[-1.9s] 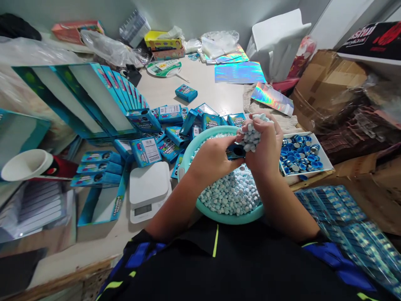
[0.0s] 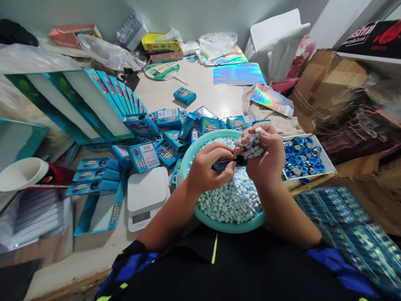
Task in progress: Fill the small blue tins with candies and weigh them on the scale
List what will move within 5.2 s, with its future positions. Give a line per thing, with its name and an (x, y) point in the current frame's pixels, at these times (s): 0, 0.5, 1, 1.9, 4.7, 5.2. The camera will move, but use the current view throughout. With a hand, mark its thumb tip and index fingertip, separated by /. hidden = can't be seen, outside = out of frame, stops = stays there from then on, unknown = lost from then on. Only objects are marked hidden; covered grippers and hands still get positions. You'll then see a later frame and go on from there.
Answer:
handful of pale blue candies: (252, 145) (252, 146) (249, 148) (248, 154) hidden hidden
right hand: (258, 132)/(253, 135) (258, 135)/(252, 138) (255, 139)/(249, 142) (256, 137)/(257, 153) unknown

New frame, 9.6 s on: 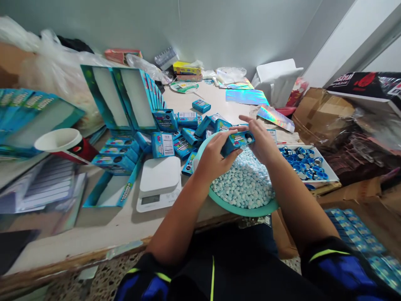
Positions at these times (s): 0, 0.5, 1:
small blue candy tin: (237, 142) (232, 141) (193, 133)
left hand: (242, 149)/(239, 132) (239, 148)/(237, 131) (199, 140)/(187, 123)
right hand: (247, 122)/(237, 118) (239, 130)/(235, 122) (215, 162)/(215, 152)

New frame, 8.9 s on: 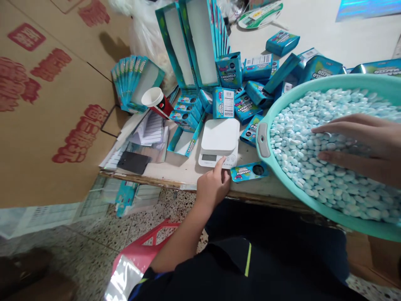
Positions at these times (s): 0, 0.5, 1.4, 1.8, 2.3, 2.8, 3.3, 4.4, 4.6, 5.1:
small blue candy tin: (249, 172) (249, 172) (249, 172) (249, 172) (236, 148) (337, 79) (336, 74) (360, 76) (358, 81) (358, 79)
left hand: (224, 173)/(221, 159) (221, 174)/(222, 159) (226, 178)/(229, 165) (239, 189)/(230, 158) (238, 157)/(224, 128) (370, 66)/(320, 36) (365, 72)/(334, 45) (371, 100)/(370, 58) (371, 99)/(367, 59) (370, 99)/(365, 61)
right hand: (318, 155)/(307, 136) (319, 154)/(307, 134) (311, 161)/(309, 134) (299, 169)/(307, 134) (307, 154)/(301, 130) (347, 114)/(336, 118) (390, 84)/(380, 96) unknown

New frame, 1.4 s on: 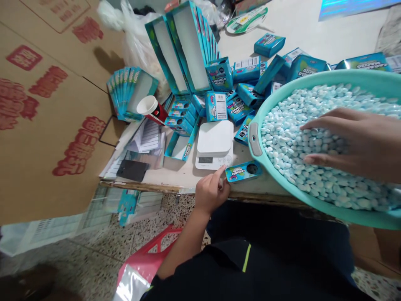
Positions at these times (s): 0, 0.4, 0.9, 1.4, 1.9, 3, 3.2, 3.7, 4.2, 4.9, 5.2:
small blue candy tin: (243, 172) (243, 172) (229, 149) (311, 79) (314, 73) (335, 74) (334, 79) (334, 77) (335, 79) (308, 65) (302, 67)
handful of pale blue candies: hidden hidden hidden hidden hidden outside outside outside outside (367, 77) hidden
left hand: (224, 180)/(226, 167) (237, 189)/(225, 160) (232, 158)/(217, 131) (337, 66)/(293, 41) (339, 70)/(310, 47) (347, 96)/(343, 57) (348, 95)/(341, 58) (347, 95)/(339, 59) (347, 95)/(339, 60) (321, 72)/(290, 49) (313, 72)/(285, 51)
right hand: (301, 157)/(299, 131) (292, 166)/(298, 130) (298, 150)/(292, 127) (330, 109)/(322, 114) (362, 80)/(357, 92) unknown

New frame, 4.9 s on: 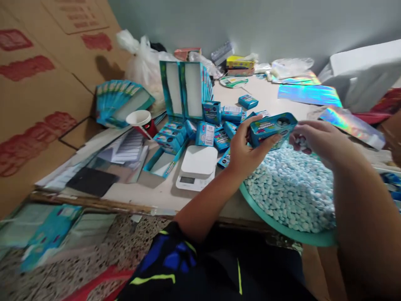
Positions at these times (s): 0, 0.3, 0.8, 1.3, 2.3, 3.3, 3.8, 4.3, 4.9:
small blue candy tin: (273, 130) (270, 129) (189, 140) (140, 190) (142, 188) (142, 188) (139, 185) (184, 137) (191, 144)
left hand: (279, 135)/(263, 118) (275, 134)/(260, 118) (198, 148)/(180, 132) (143, 188)/(127, 199) (215, 193)/(204, 183) (199, 193)/(204, 189) (149, 185)/(120, 169) (182, 139)/(170, 124) (188, 143)/(186, 132)

